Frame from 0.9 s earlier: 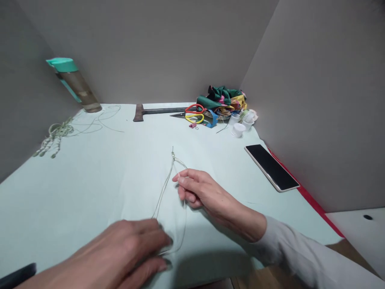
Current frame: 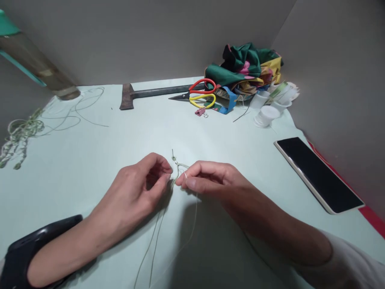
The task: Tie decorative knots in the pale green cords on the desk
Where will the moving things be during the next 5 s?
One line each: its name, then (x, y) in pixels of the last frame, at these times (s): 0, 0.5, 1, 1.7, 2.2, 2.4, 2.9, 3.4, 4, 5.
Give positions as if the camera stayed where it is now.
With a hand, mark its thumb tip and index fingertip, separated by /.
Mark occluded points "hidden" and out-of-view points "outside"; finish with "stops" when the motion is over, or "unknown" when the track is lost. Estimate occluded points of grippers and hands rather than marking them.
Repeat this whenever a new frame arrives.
left hand: (169, 174)/(167, 177) (191, 177)/(183, 182) (177, 170)/(174, 190) (183, 175)/(173, 194) (175, 174)/(172, 194) (172, 171)/(171, 191) (174, 169)/(162, 190) (177, 175)/(162, 189) (179, 170)/(164, 187) (176, 169)/(163, 181)
right hand: (179, 177)/(181, 188) (172, 189)/(186, 201) (174, 195)/(190, 206) (167, 175)/(179, 196) (180, 191)/(168, 189) (183, 184)/(174, 189) (182, 177)/(172, 180) (171, 171)/(170, 180) (174, 166)/(170, 175) (175, 167)/(168, 174)

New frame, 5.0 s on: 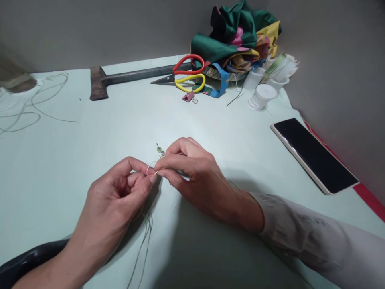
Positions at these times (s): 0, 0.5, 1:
left hand: (161, 168)/(149, 182) (164, 175)/(153, 185) (162, 173)/(152, 192)
right hand: (161, 164)/(153, 173) (189, 199)/(185, 204) (259, 193)/(249, 194)

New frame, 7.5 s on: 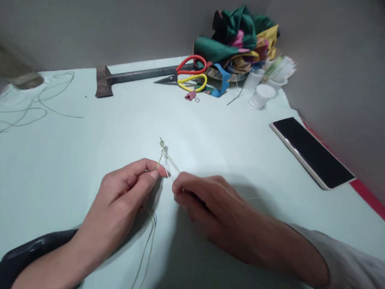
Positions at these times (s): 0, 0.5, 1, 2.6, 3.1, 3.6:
left hand: (163, 170)/(162, 180) (165, 175)/(170, 174) (172, 171)/(168, 183) unknown

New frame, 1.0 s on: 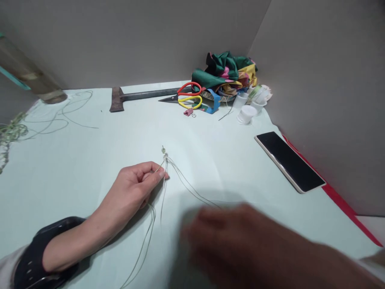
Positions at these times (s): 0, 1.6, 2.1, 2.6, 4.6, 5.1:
right hand: (198, 257)/(194, 261) (167, 178)/(169, 182) unknown

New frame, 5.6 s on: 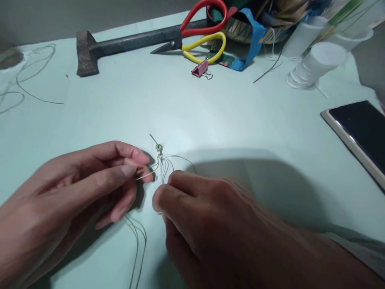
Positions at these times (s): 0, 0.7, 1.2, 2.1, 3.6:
pale green knotted cords: (160, 165) (155, 161) (157, 163) (138, 170) (139, 167)
left hand: (133, 169)/(145, 165) (147, 163)/(159, 191) (148, 159)/(152, 163) (130, 171)/(130, 203) (132, 172)/(132, 196)
right hand: (151, 223)/(130, 220) (202, 207)/(175, 219) (194, 225)/(186, 237) (143, 183)/(125, 196) (149, 167)/(145, 178)

